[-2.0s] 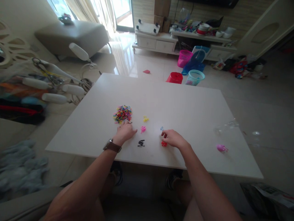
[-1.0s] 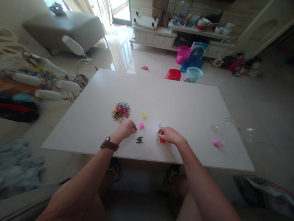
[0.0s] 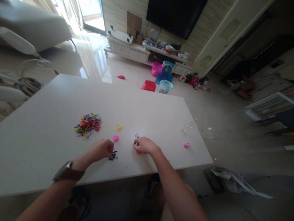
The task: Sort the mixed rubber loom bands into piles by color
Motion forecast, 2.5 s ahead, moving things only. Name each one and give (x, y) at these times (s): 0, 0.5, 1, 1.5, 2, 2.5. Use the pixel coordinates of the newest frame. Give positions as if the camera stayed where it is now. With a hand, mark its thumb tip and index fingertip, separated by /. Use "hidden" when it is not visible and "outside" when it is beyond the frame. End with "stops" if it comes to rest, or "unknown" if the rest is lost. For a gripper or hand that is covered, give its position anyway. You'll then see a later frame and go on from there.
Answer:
blue loom band: hidden hidden hidden (90, 135) (91, 132) (120, 144)
left hand: (108, 154)/(110, 155) (105, 146)/(104, 148) (81, 140)/(82, 139) (88, 140)/(88, 138) (88, 138)/(90, 138) (119, 147)/(119, 147)
right hand: (136, 148)/(134, 146) (136, 148)/(134, 146) (135, 144)/(134, 144) (134, 144)/(133, 145) (134, 143)/(134, 143) (121, 144)/(120, 139)

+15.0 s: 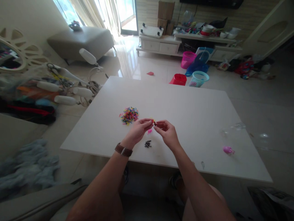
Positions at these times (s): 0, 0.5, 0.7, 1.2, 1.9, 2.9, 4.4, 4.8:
black loom band: (154, 124) (153, 135) (147, 141) hidden hidden hidden hidden hidden
red loom band: (153, 122) (152, 119) (152, 119) (154, 122) (166, 134) hidden hidden hidden
blue loom band: hidden hidden hidden hidden hidden hidden (151, 124) (158, 124)
left hand: (154, 122)/(153, 121) (152, 119)/(152, 119) (152, 120)/(153, 119) (155, 123)/(155, 122) (161, 132)/(162, 129) (127, 123)/(128, 120) (150, 125)/(149, 127) (158, 124)/(156, 126)
right hand: (154, 127)/(157, 124) (155, 137)/(152, 136) (150, 143)/(147, 142) (155, 123)/(156, 122) (168, 135)/(166, 135) (169, 140)/(166, 137) (160, 130)/(159, 130) (160, 124)/(159, 125)

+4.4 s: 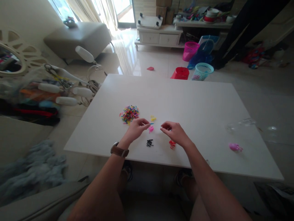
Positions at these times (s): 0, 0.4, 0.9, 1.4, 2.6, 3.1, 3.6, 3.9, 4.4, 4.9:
blue loom band: (152, 123) (159, 123) (173, 126) hidden hidden hidden hidden hidden hidden hidden
red loom band: hidden hidden hidden hidden hidden hidden hidden (131, 116) (144, 117) (161, 124)
left hand: (151, 124)/(150, 126) (159, 123)/(157, 125) (151, 123)/(152, 124) (147, 128)/(149, 129) (146, 126)/(146, 127) (141, 127)/(139, 123) (140, 122)/(137, 123) (131, 118)/(132, 118) (145, 119)/(145, 118) (160, 126)/(161, 126)
right hand: (161, 129)/(161, 129) (161, 123)/(160, 124) (176, 125)/(173, 125) (174, 128)/(173, 128) (173, 143)/(170, 143) (172, 139)/(169, 137) (171, 139)/(169, 136) (170, 139)/(169, 136) (167, 134)/(166, 133) (163, 125)/(161, 126)

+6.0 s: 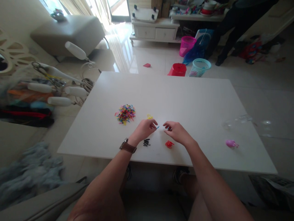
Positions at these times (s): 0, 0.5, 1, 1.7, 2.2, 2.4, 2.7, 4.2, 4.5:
blue loom band: (158, 127) (165, 128) (169, 127) hidden hidden hidden hidden hidden hidden
yellow loom band: hidden hidden hidden hidden hidden hidden hidden (156, 126) (150, 117)
left hand: (156, 129)/(158, 127) (156, 130)/(158, 127) (146, 127)/(140, 125) (135, 127)/(127, 125) (135, 126)/(129, 126) (134, 125)/(129, 124) (131, 119)/(129, 125) (159, 127)/(157, 125) (151, 119)/(150, 118)
right hand: (166, 131)/(163, 128) (168, 128)/(165, 130) (173, 128)/(170, 129) (171, 126)/(170, 126) (169, 127)/(169, 127) (169, 127)/(169, 127) (169, 127)/(168, 127) (158, 125)/(156, 126) (160, 124)/(159, 123)

